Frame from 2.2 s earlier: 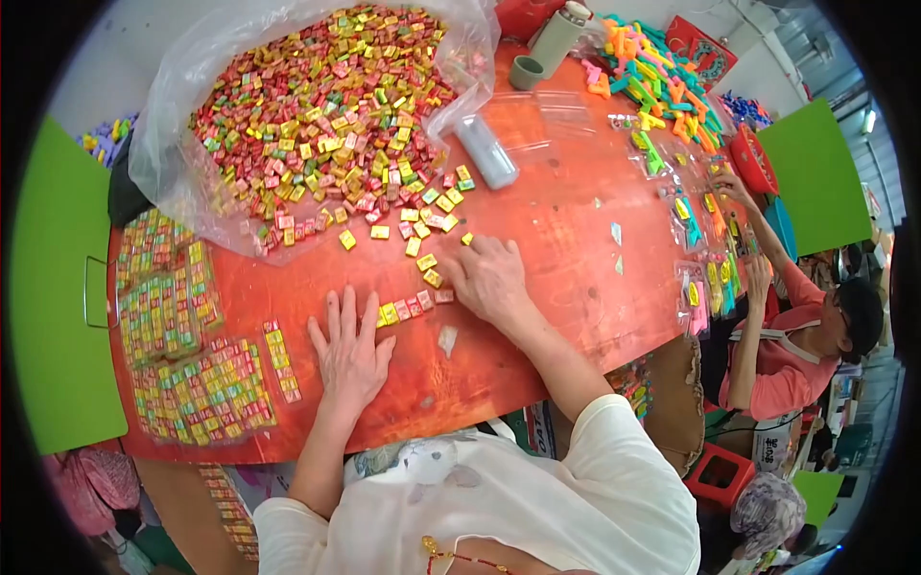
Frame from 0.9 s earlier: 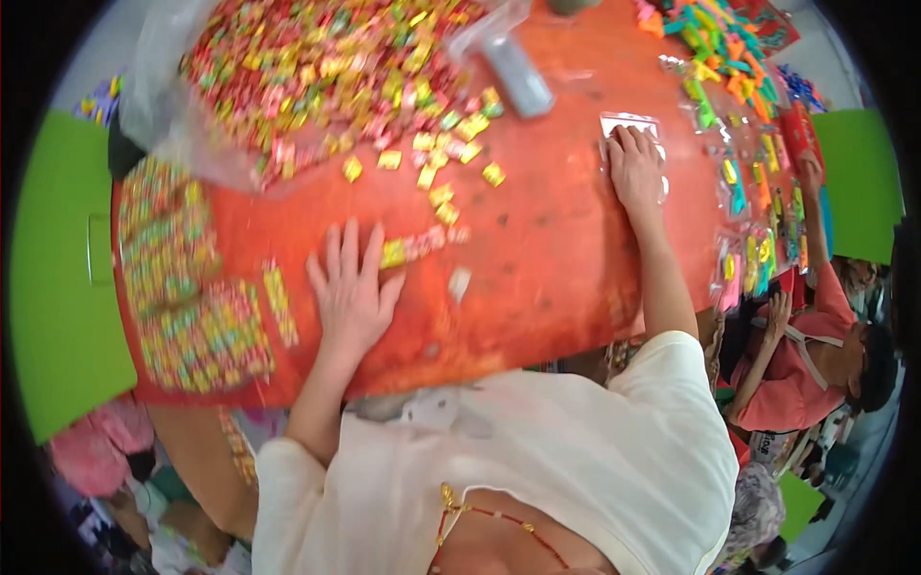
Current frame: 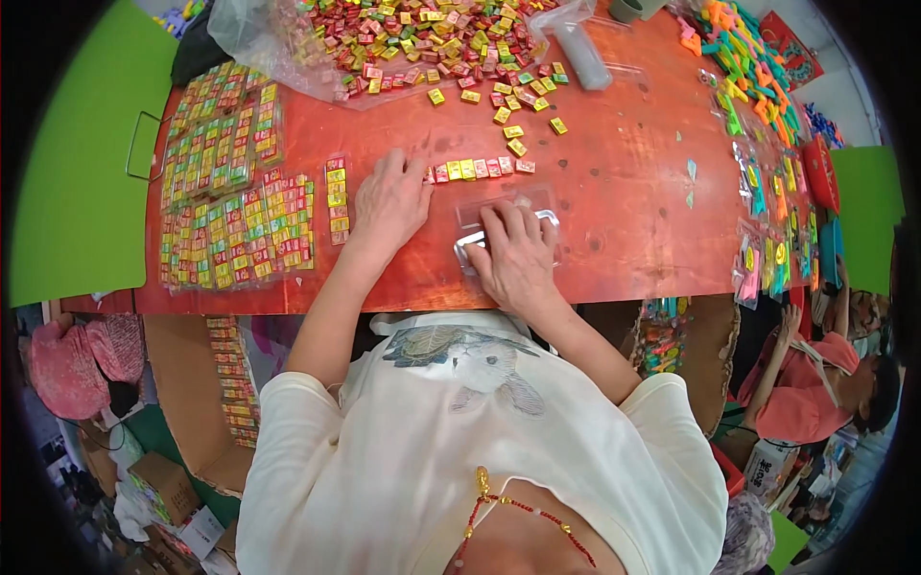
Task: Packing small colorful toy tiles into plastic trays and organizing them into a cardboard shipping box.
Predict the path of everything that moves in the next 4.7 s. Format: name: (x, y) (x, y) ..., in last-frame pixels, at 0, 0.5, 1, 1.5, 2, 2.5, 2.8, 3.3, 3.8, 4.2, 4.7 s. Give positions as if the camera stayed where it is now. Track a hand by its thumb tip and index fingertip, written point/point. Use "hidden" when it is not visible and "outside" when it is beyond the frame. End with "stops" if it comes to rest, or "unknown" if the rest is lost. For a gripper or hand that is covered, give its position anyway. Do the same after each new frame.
clear plastic tray: (501, 207) (488, 211) (488, 211) (488, 211) (496, 204) (494, 200) (469, 179) (405, 163) (410, 161) (342, 191) (337, 185)
clear plastic tray: (504, 234) (501, 245) (501, 245) (501, 245) (501, 245) (501, 245) (501, 245) (501, 245) (501, 245) (501, 245) (489, 215)
clear plastic tray: (507, 254) (510, 274) (510, 274) (510, 274) (510, 274) (510, 274) (510, 274) (510, 274) (510, 274) (510, 274) (498, 257)
row of red and yellow toy tiles: (469, 170) (475, 170) (479, 169) (497, 195) (497, 208) (495, 202) (471, 179) (411, 162) (412, 161) (343, 191) (337, 185)
pink toy tile: (525, 167) (532, 159) (540, 156) (549, 154) stops
left hand: (427, 187)/(421, 163) (445, 191)/(441, 154) (461, 187)/(460, 158) (480, 209)/(479, 192) (473, 224)/(462, 174) (483, 238)/(469, 179) (470, 217)/(462, 168) (422, 189)/(419, 153) (419, 196)/(427, 155) (365, 221)/(353, 182) (435, 214)/(434, 175)
right hand: (473, 247)/(487, 213) (538, 162)/(548, 154) (496, 176)/(494, 156) (522, 204)/(517, 180) (542, 206)/(540, 189) (532, 199)/(531, 188) (520, 192)/(517, 178) (533, 201)/(528, 181) (529, 199)/(527, 182) (534, 205)/(532, 187) (499, 265)/(495, 219)

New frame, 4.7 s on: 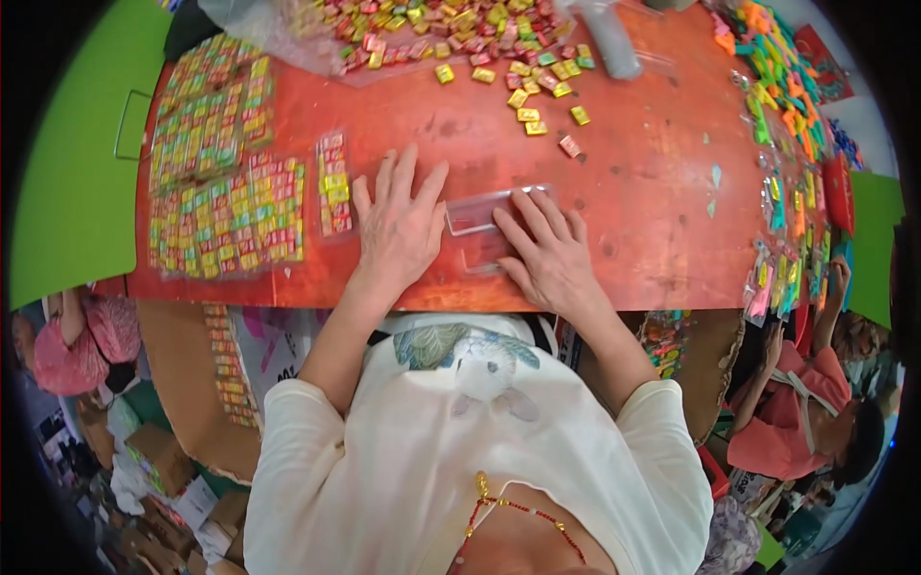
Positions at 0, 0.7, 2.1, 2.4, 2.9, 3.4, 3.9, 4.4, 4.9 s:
clear plastic tray: (497, 210) (475, 160) stops
clear plastic tray: (504, 254) (490, 201) stops
row of red and yellow toy tiles: hidden hidden (433, 98) (440, 99) (426, 106) (449, 98) (433, 117) (437, 110) (445, 108)
left hand: (438, 204)/(438, 161) (453, 85)/(452, 69) (417, 118)/(408, 86) (422, 113)/(415, 90) (412, 116)/(401, 102) (426, 116)/(415, 98) (415, 126)/(406, 110) (428, 126)/(419, 101) (434, 123)/(427, 97)
right hand: (505, 262)/(503, 213) (511, 103)/(520, 83) (457, 106)/(450, 82) (467, 95)/(466, 75) (448, 106)/(438, 84) (482, 112)/(481, 89) (447, 129)/(437, 115) (458, 113)/(441, 91) (464, 113)/(452, 96)

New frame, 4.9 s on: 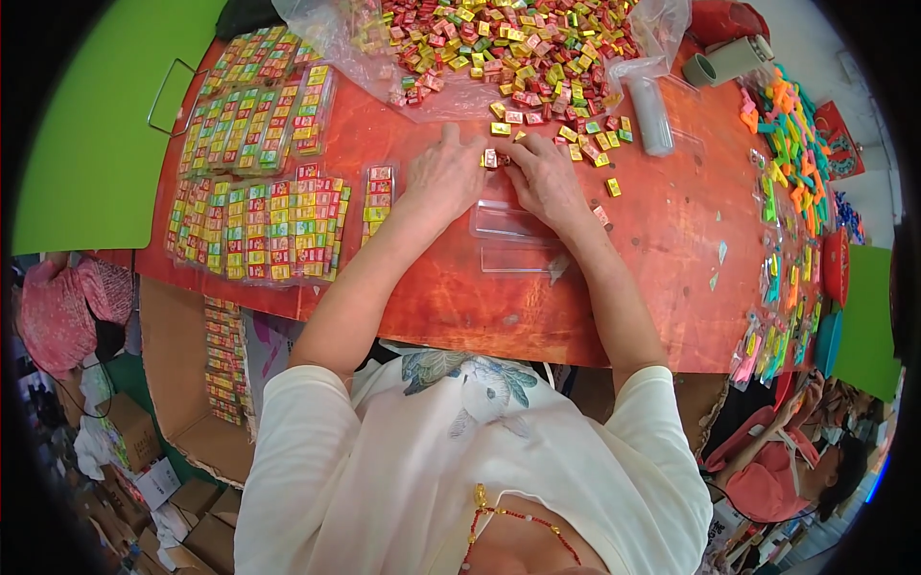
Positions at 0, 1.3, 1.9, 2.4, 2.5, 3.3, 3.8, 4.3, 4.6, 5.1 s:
row of red and yellow toy tiles: (494, 158) (498, 158) (503, 157) (504, 156) (504, 157) (507, 159) (533, 202) (530, 222) stops
left hand: (480, 170)/(478, 144) (476, 175)/(475, 139) (470, 171)/(470, 135) (455, 169)/(464, 142) (458, 170)/(464, 144) (485, 170)/(483, 150) (511, 211)/(518, 192) (494, 226)/(506, 184) (498, 248)/(490, 187) (500, 254)/(495, 189)
right hand: (510, 167)/(502, 148) (536, 151)/(539, 148) (541, 155)/(551, 156) (540, 159)/(548, 150) (541, 159)/(548, 151) (518, 167)/(510, 140) (549, 207)/(547, 191) (564, 234)/(566, 210) (565, 232)/(565, 212) (560, 234)/(556, 208)

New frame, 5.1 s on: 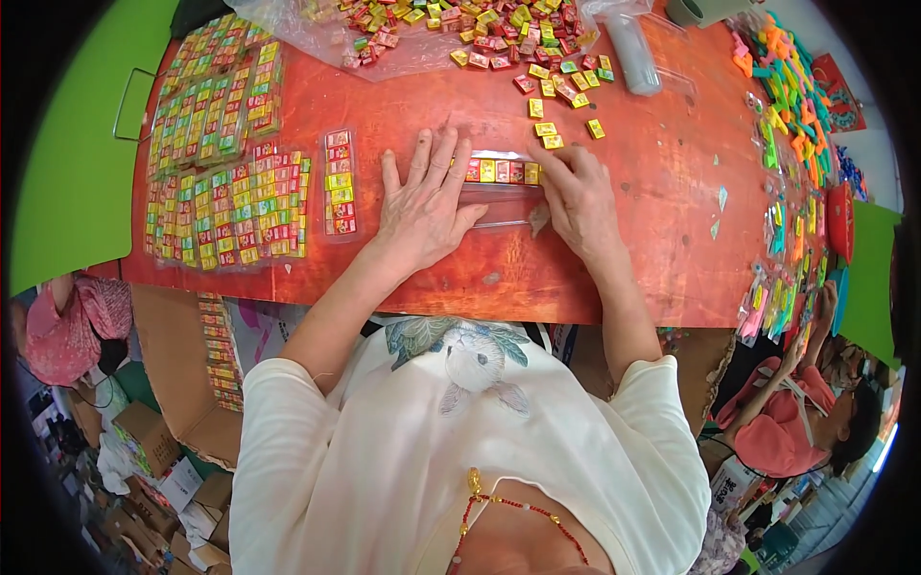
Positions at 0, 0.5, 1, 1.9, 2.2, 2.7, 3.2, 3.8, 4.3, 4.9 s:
clear plastic tray: (497, 171) (460, 164) (436, 152) (344, 154) (335, 160) (327, 176) (319, 192) stops
clear plastic tray: (498, 211) (498, 211) (498, 211) (478, 224) (476, 222) (481, 212) (497, 200) stops
row of red and yellow toy tiles: (497, 171) (457, 165) (433, 153) (343, 155) (334, 160) (327, 176) (319, 192) stops
left hand: (476, 208)/(462, 140) (499, 188)/(507, 147) (464, 163)/(466, 123) (380, 158)/(356, 112) (357, 166)/(332, 130) (342, 185)/(339, 138) (468, 92)/(477, 61) (448, 123)/(442, 93) (454, 120)/(451, 95) (470, 93)/(480, 63)
right hand: (538, 182)/(530, 154) (534, 162)/(524, 131) (517, 175)/(510, 142) (498, 208)/(491, 195) (496, 207)/(490, 193) (491, 203)/(487, 189) (544, 127)/(553, 105) (513, 124)/(515, 99) (500, 116)/(501, 95) (533, 114)/(536, 98)

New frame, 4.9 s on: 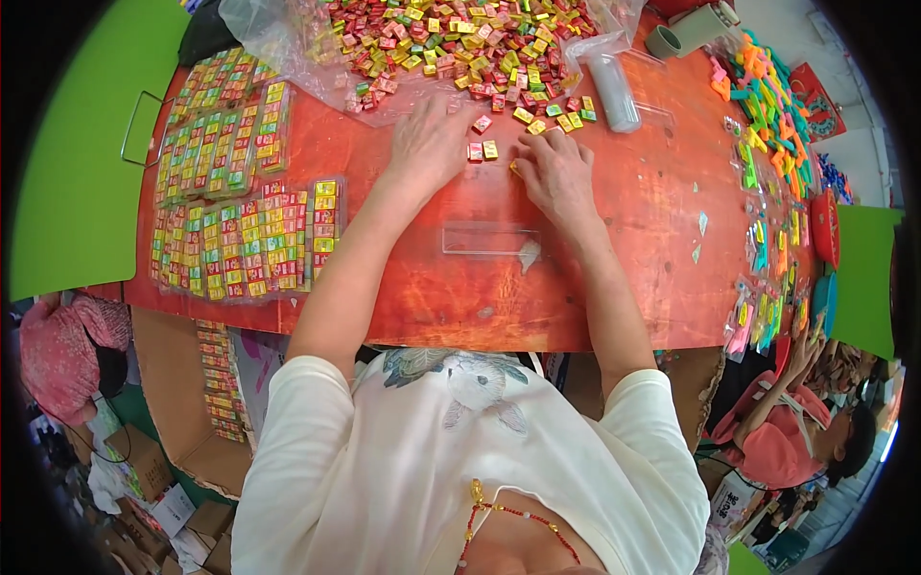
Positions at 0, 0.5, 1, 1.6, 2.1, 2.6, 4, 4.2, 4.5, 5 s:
row of red and yellow toy tiles: (475, 151) (475, 151) (474, 151) (464, 150) (435, 153) (437, 153) (490, 150) (490, 149) (489, 150) (498, 176)
left hand: (464, 138)/(473, 109) (517, 174)/(520, 160) (430, 149)/(410, 151) (445, 170)/(436, 141) (419, 173)/(409, 152) (417, 172)/(413, 152) (463, 161)/(458, 143) (465, 162)/(457, 146) (463, 163)/(462, 142) (473, 182)/(474, 163)
right hand: (522, 157)/(525, 142) (536, 185)/(540, 167) (520, 159)/(522, 144) (474, 123)/(481, 113) (435, 156)/(427, 135) (447, 165)/(429, 136) (515, 168)/(517, 145) (510, 162)/(510, 138) (505, 165)/(502, 137) (510, 184)/(509, 165)

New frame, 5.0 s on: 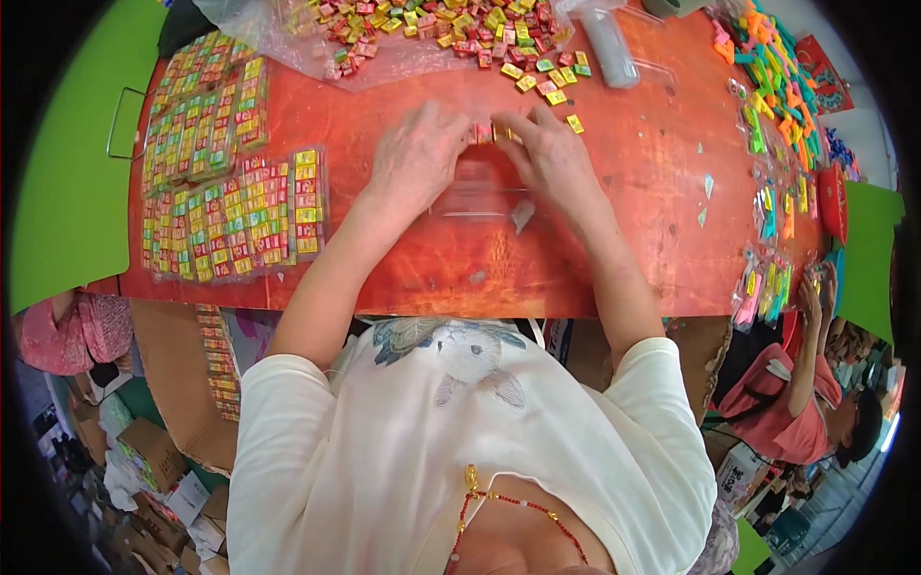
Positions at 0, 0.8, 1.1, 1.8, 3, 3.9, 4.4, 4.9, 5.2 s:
clear plastic tray: (482, 203) (482, 203) (482, 203) (482, 203) (482, 203) (490, 247) (486, 241) stops
row of red and yellow toy tiles: (482, 134) (489, 198) (477, 191) (443, 162) (484, 197) (501, 193) (497, 192) (498, 196) (488, 240)
left hand: (461, 145)/(461, 125) (470, 197)/(472, 174) (429, 188)/(422, 162) (421, 180)/(414, 157) (452, 204)/(462, 171) (466, 201)/(477, 172) (473, 195)/(478, 176) (475, 204)/(475, 185) (471, 254)/(475, 227)
right hand: (501, 145)/(499, 125) (508, 209)/(507, 189) (508, 208)/(513, 183) (460, 158)/(463, 144) (521, 226)/(524, 179) (505, 275)/(495, 243) (520, 206)/(522, 183) (522, 210)/(524, 196) (521, 249)/(514, 222)

